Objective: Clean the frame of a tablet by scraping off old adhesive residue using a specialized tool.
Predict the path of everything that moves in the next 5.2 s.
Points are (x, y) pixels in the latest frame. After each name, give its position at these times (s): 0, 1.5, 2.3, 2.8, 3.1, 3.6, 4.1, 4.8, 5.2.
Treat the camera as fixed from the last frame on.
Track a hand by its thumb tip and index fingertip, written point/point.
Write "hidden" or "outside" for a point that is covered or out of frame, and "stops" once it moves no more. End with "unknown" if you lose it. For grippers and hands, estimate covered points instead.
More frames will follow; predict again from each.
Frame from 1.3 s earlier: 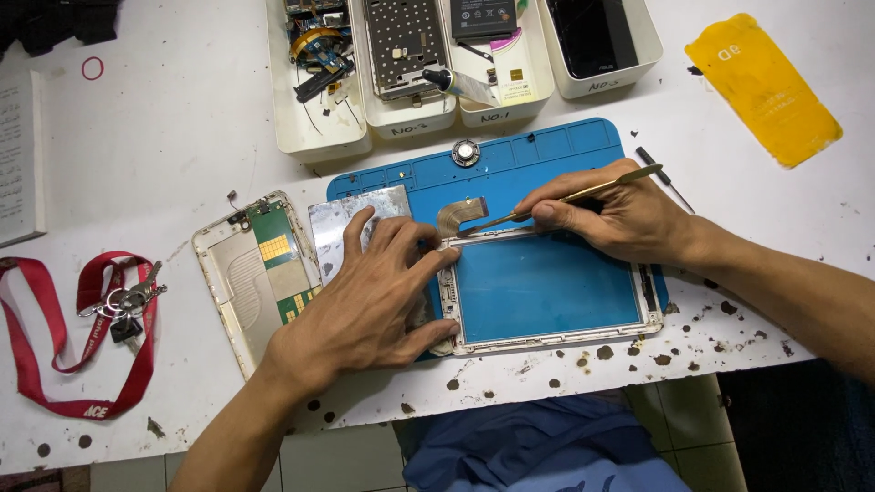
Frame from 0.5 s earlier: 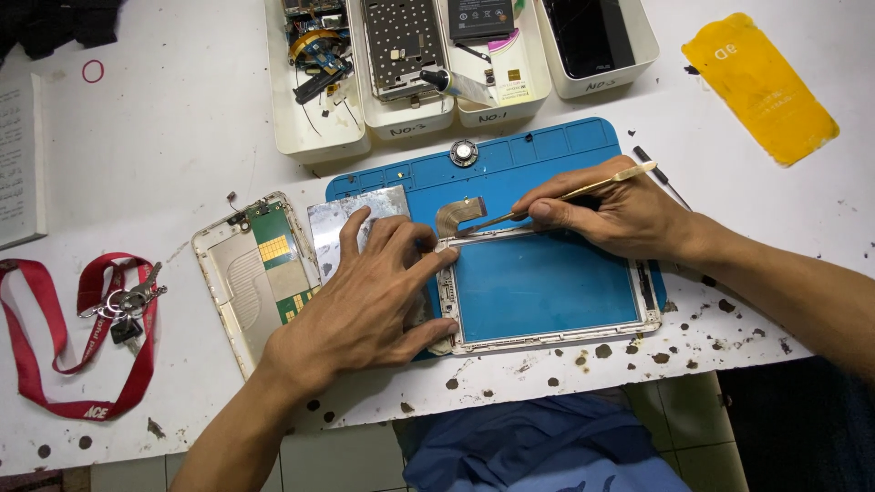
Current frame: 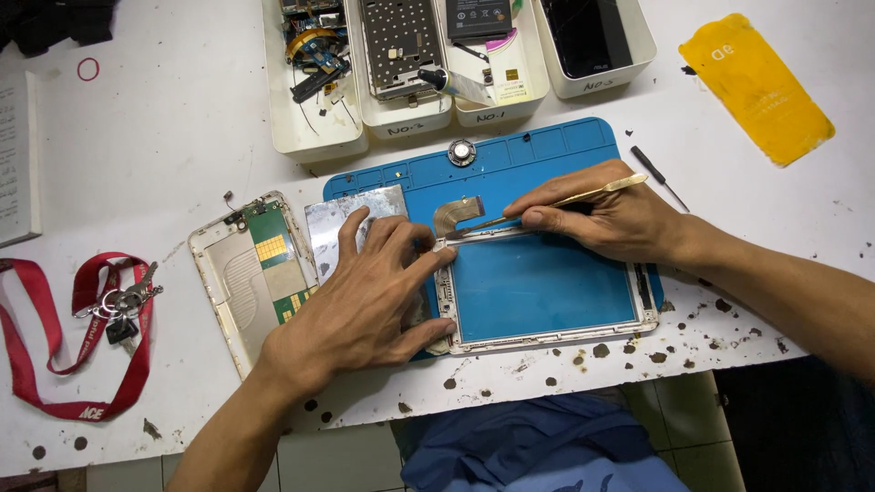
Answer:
gold metal scraping tool: (550, 206) (567, 187) (584, 173) (548, 174) (528, 179) (535, 183) stops
left hand: (454, 327)/(454, 253) (454, 324)/(455, 254) (427, 302)/(401, 295) (483, 347)/(472, 349) (486, 344)/(475, 347) (479, 350)/(471, 346) (473, 343)/(473, 342) stops
right hand: (528, 223)/(506, 211) (536, 204)/(509, 191) (553, 191)/(534, 174) (501, 206)/(492, 201) (482, 196)/(473, 189) (492, 208)/(482, 203) (491, 210)/(479, 207) stops

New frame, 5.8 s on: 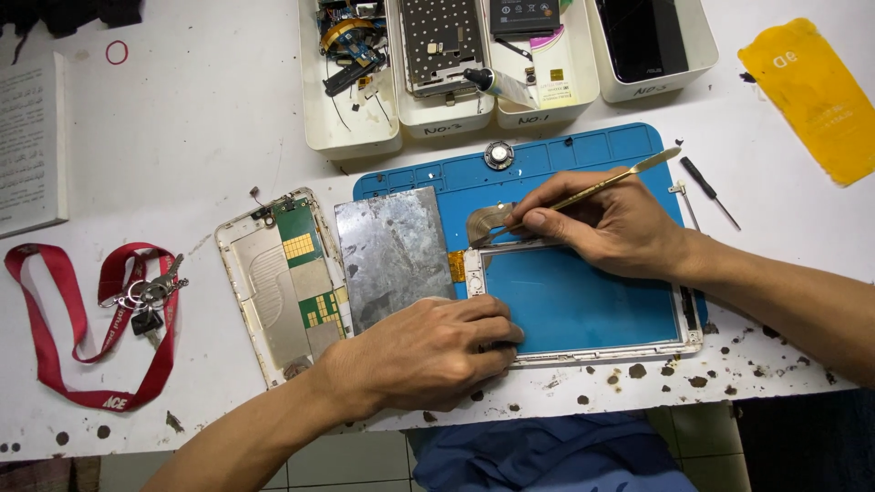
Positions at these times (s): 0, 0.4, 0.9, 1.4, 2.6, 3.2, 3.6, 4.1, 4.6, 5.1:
right hand: (525, 220)/(513, 216) (530, 213)/(518, 207) (525, 218)/(513, 211) (531, 209)/(523, 199) (529, 216)/(521, 209) (525, 220)/(513, 212) (526, 220)/(517, 211) (522, 221)/(512, 215) (526, 221)/(514, 211) (530, 213)/(521, 208)

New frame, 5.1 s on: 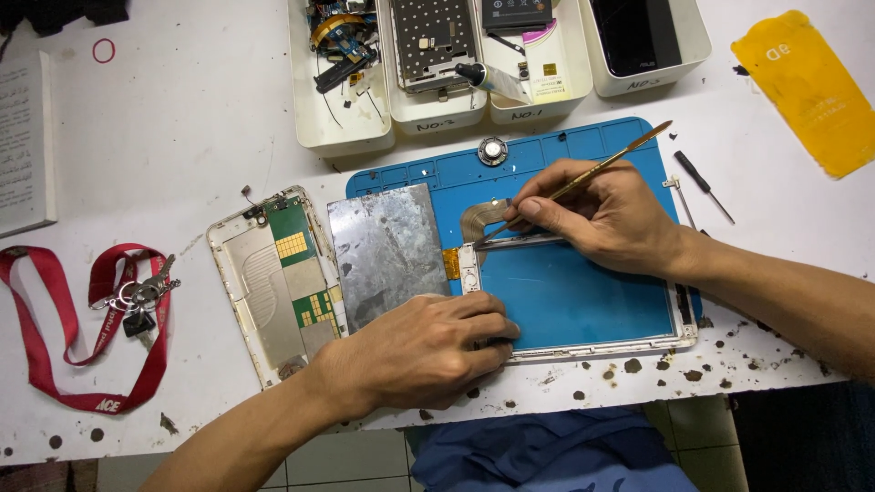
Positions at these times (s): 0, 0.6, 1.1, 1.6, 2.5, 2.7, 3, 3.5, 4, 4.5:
right hand: (524, 209)/(515, 204) (521, 214)/(509, 212) stops

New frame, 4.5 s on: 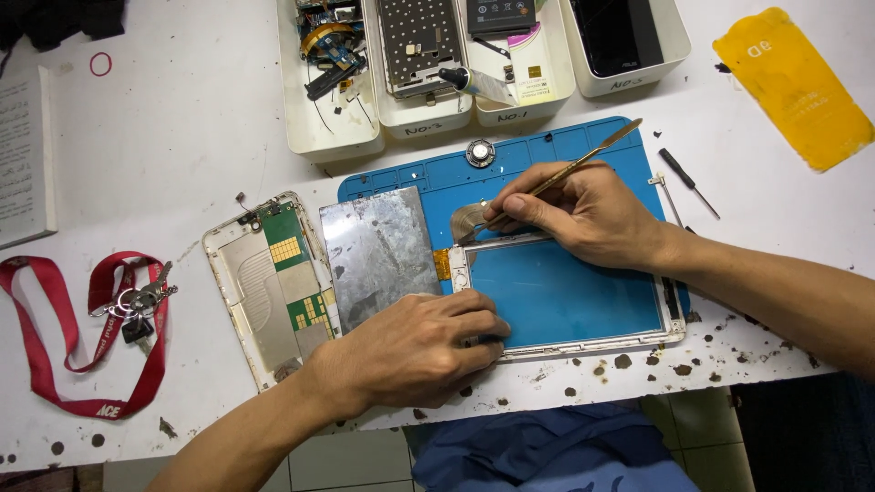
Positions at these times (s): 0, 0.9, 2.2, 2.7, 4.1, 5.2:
gold metal scraping tool: (551, 182) (544, 203) (598, 151) (675, 160) (700, 209) (771, 278)
white tablet frame with glass: (566, 290) (566, 292) (567, 290) (569, 289) (575, 286) (607, 292)
left hand: (490, 359)/(490, 350) (491, 359)/(491, 350) (466, 275)/(451, 251) (480, 279)/(448, 246) (482, 284)/(485, 267) (487, 296)/(489, 276)
right hand: (507, 206)/(493, 211) (504, 231)/(479, 220) (539, 175)/(520, 184) (600, 191)/(566, 189) (705, 247)/(662, 238) (815, 310)/(674, 244)

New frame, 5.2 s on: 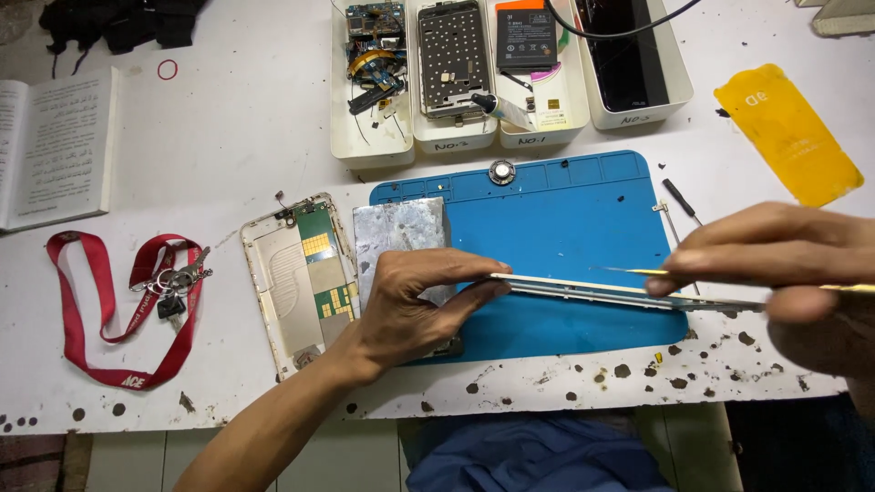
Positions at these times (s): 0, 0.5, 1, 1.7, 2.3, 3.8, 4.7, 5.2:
gold metal scraping tool: (759, 282) (683, 280) (688, 244) (682, 246) (679, 259) (683, 244) stops
white tablet frame with glass: (615, 294) (602, 284) (601, 272) stops
right hand: (794, 307)/(676, 253) (598, 298)/(588, 280) (610, 283)/(597, 252) (627, 234)/(601, 254) (616, 255)/(598, 280) (631, 228)/(608, 254) (626, 225)/(607, 257) (623, 229)/(602, 255)

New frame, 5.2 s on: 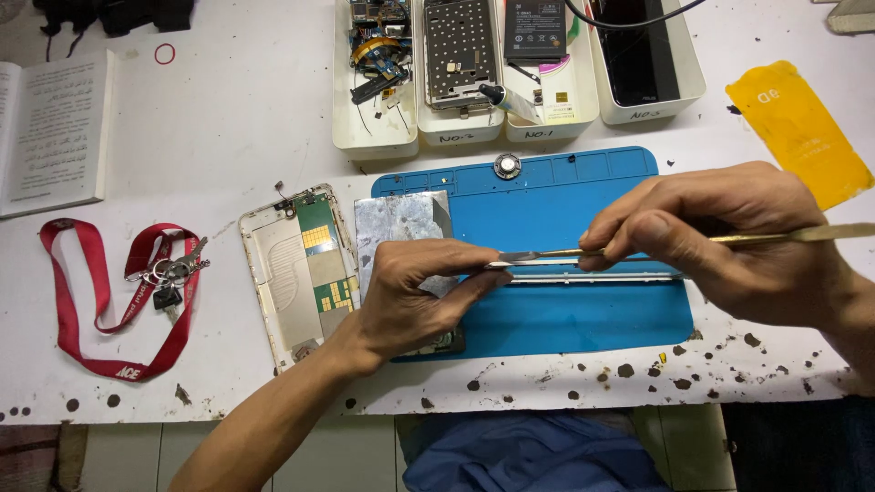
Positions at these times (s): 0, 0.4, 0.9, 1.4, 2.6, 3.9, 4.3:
gold metal scraping tool: (692, 243) (679, 251) (689, 245) (697, 232) (698, 252) (719, 218) (822, 185)
left hand: (503, 280)/(505, 261) (504, 278)/(506, 260) (504, 279)/(507, 260) (498, 262)/(503, 256) (502, 278)/(509, 270) (501, 278)/(506, 273) (476, 277)/(486, 269)
right hand: (636, 228)/(611, 253) (626, 241)/(598, 257) (640, 228)/(616, 257) (659, 229)/(612, 241) (617, 271)/(615, 258) (647, 250)/(648, 221) (790, 204)/(811, 176)

